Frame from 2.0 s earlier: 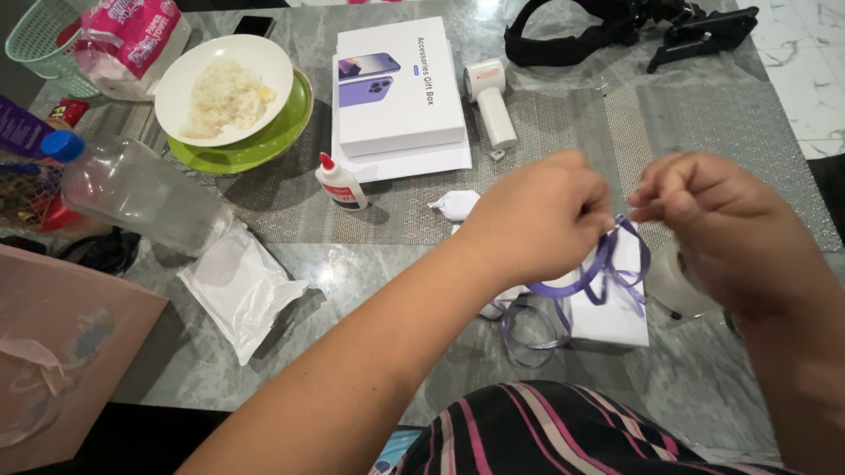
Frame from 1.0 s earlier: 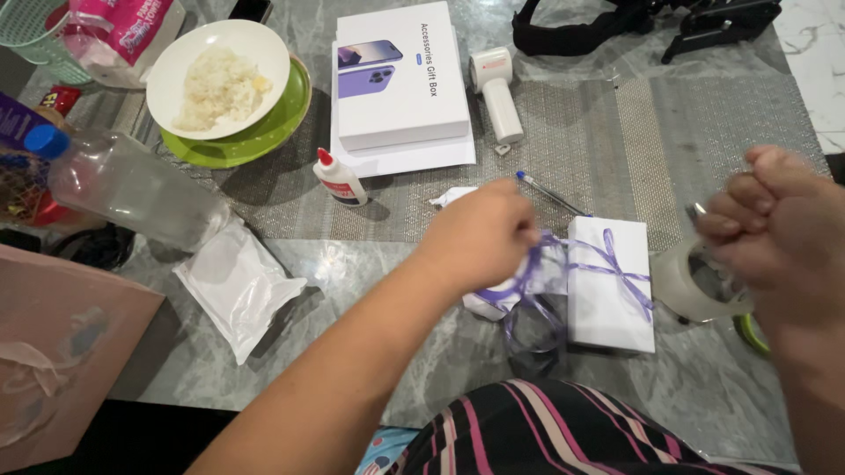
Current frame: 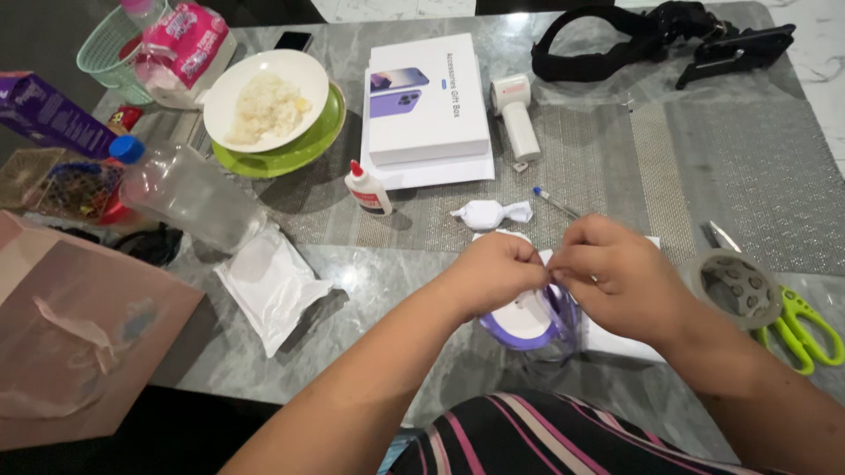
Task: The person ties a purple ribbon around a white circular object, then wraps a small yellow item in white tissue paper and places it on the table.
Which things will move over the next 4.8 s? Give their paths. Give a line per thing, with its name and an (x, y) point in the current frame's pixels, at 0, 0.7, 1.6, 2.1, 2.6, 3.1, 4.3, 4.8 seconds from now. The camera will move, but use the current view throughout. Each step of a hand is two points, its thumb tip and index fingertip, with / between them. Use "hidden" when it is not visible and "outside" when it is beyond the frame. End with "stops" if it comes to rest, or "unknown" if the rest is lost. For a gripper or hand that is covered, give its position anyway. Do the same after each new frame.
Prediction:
purple ribbon spool with white center: (520, 317) (550, 299) (589, 278) (588, 277) (566, 282) (553, 284) (495, 250) (419, 221)
left hand: (544, 280)/(536, 284) (578, 250)/(553, 257) (618, 236)/(603, 243) (615, 234)/(600, 238) (585, 234)/(576, 236) (584, 251)/(582, 242) (487, 209)/(490, 212) (433, 189)/(435, 181)
right hand: (563, 282)/(554, 270) (610, 255)/(609, 250) (646, 237)/(655, 225) (644, 213)/(640, 210) (612, 226)/(597, 231) (610, 242)/(592, 246) (672, 257)/(672, 238) (679, 241)/(680, 219)

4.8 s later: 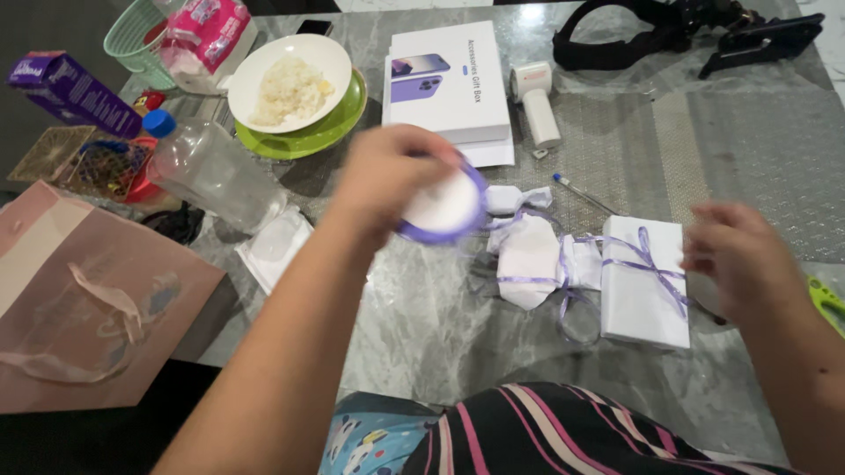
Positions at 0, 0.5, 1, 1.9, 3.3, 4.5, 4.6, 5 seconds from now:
purple ribbon spool with white center: (440, 201) (542, 273) (542, 251) (556, 258) (580, 253) (565, 218) (565, 212) (559, 214)
left hand: (454, 169)/(455, 162) (584, 262)/(606, 175) (570, 252)/(587, 146) (585, 234)/(548, 146) (571, 240)/(595, 194) (547, 205)/(560, 162) (550, 199)/(559, 164) (543, 198)/(547, 167)
right hand: (695, 227)/(695, 207) (601, 211)/(587, 230) (635, 186)/(630, 201) (592, 247)/(584, 207) (606, 248)/(618, 206) (621, 214)/(600, 231) (622, 210)/(605, 235) (630, 209)/(599, 214)

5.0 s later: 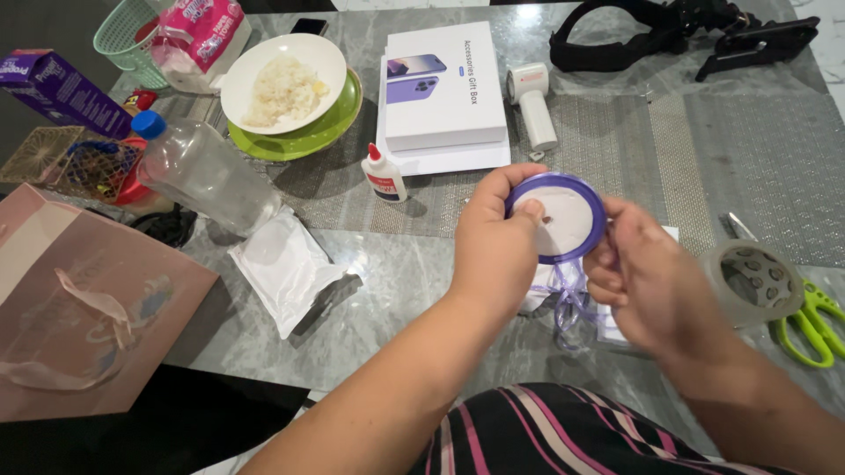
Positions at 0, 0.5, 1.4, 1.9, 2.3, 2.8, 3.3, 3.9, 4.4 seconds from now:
purple ribbon spool with white center: (554, 218) (550, 245) (556, 240) (549, 265) (544, 249) (546, 288) (538, 297) (535, 271) (547, 283)
left hand: (539, 202)/(544, 171) (545, 231)/(551, 187) (542, 205)/(549, 196) (554, 223)/(549, 224) (518, 210)/(531, 213) (541, 239)/(538, 241) (551, 264)/(549, 257) (516, 227)/(533, 230) (545, 239)/(544, 243)
right hand: (626, 214)/(595, 218) (556, 252)/(550, 241) (582, 244)/(568, 242) (592, 242)/(576, 252) (567, 249)/(558, 256) (553, 267)/(552, 273) (553, 278)/(553, 279) (559, 271)/(551, 273) (570, 270)/(558, 265)

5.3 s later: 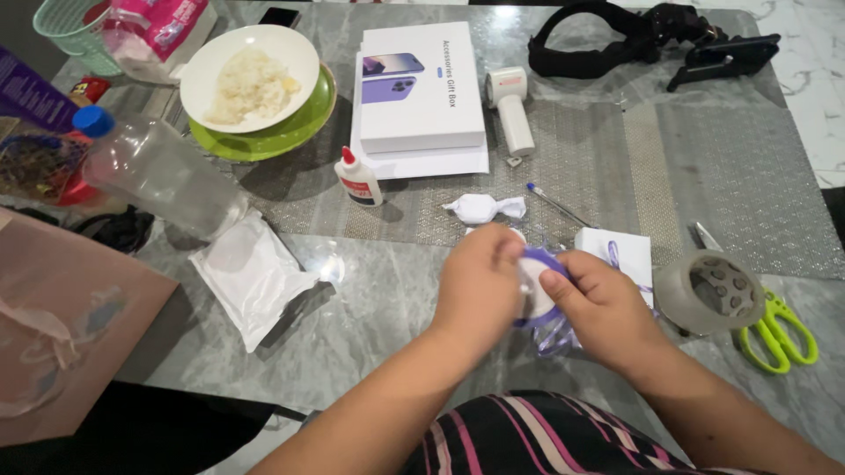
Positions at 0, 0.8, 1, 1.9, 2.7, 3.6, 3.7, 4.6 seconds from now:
purple ribbon spool with white center: (532, 286) (528, 288) (526, 307) (536, 307) (540, 290) (530, 300) (522, 282) (500, 269)
left hand: (514, 249)/(517, 250) (512, 247)/(515, 254) (533, 273)/(528, 272) (526, 267)/(527, 270) (538, 250)/(540, 257) (531, 262)/(528, 267) (510, 243)/(514, 251) (481, 234)/(488, 235)
right hand: (543, 278)/(537, 278) (546, 276)/(541, 270) (543, 294)/(540, 291) (553, 292)/(548, 288) (563, 283)/(561, 286) (546, 286)/(542, 288) (546, 280)/(541, 282) (527, 269)/(522, 278)

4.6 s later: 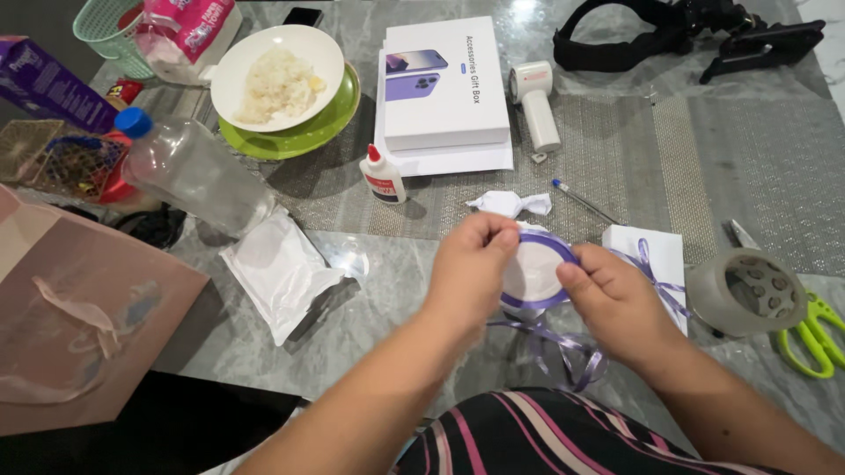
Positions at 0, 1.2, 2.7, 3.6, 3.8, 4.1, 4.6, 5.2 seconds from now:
purple ribbon spool with white center: (535, 270) (497, 238) (563, 266) (542, 266) (548, 288) (551, 303) (548, 270) (549, 271)
left hand: (516, 235)/(523, 236) (500, 194)/(505, 192) (564, 243)/(568, 231) (505, 235)/(507, 228) (541, 246)/(533, 254) (558, 282)/(558, 275) (519, 241)/(524, 221) (513, 245)/(520, 245)
right hand: (562, 270)/(556, 279) (686, 259)/(680, 254) (604, 237)/(587, 248) (573, 261)/(567, 266) (569, 278)/(567, 275) (565, 288)/(560, 281) (571, 277)/(567, 276) (577, 265)/(569, 269)

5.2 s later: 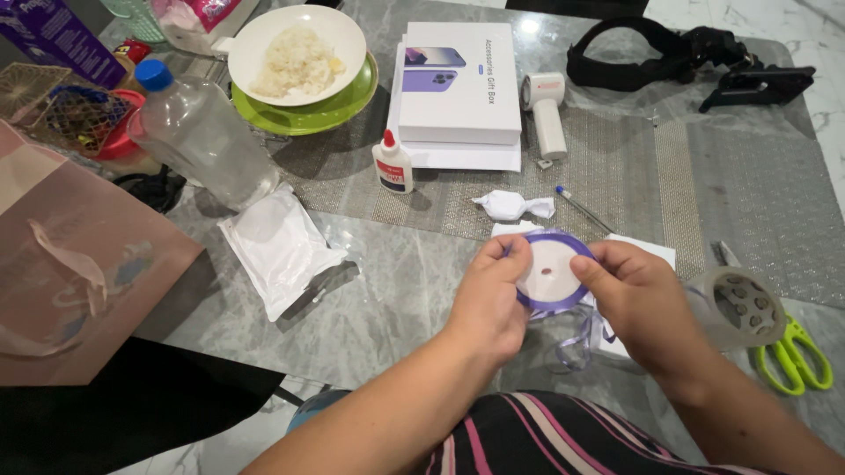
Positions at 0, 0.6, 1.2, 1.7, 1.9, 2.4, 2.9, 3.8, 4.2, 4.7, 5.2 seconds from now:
purple ribbon spool with white center: (549, 270) (549, 265) (550, 286) (557, 292) (562, 285) (561, 277) (567, 274) (579, 296) (601, 272) (596, 269) (605, 254)
left hand: (519, 242)/(525, 243) (520, 233)/(528, 232) (548, 247)/(544, 248) (568, 275)/(559, 266) (573, 259)/(567, 251) (551, 244)/(553, 246) (540, 241)/(550, 246) (592, 295)/(581, 255) (566, 295)/(561, 244) (549, 277)/(529, 231) (549, 279)/(541, 239)
right hand: (577, 267)/(567, 271) (574, 271)/(566, 270) (567, 284)/(563, 290) (573, 291)/(575, 292) (584, 279)/(573, 280) (592, 278)/(580, 269) (622, 292)/(602, 276) (590, 297)/(588, 273) (625, 272)/(618, 256) (619, 267)/(607, 260) (623, 261)/(608, 258)

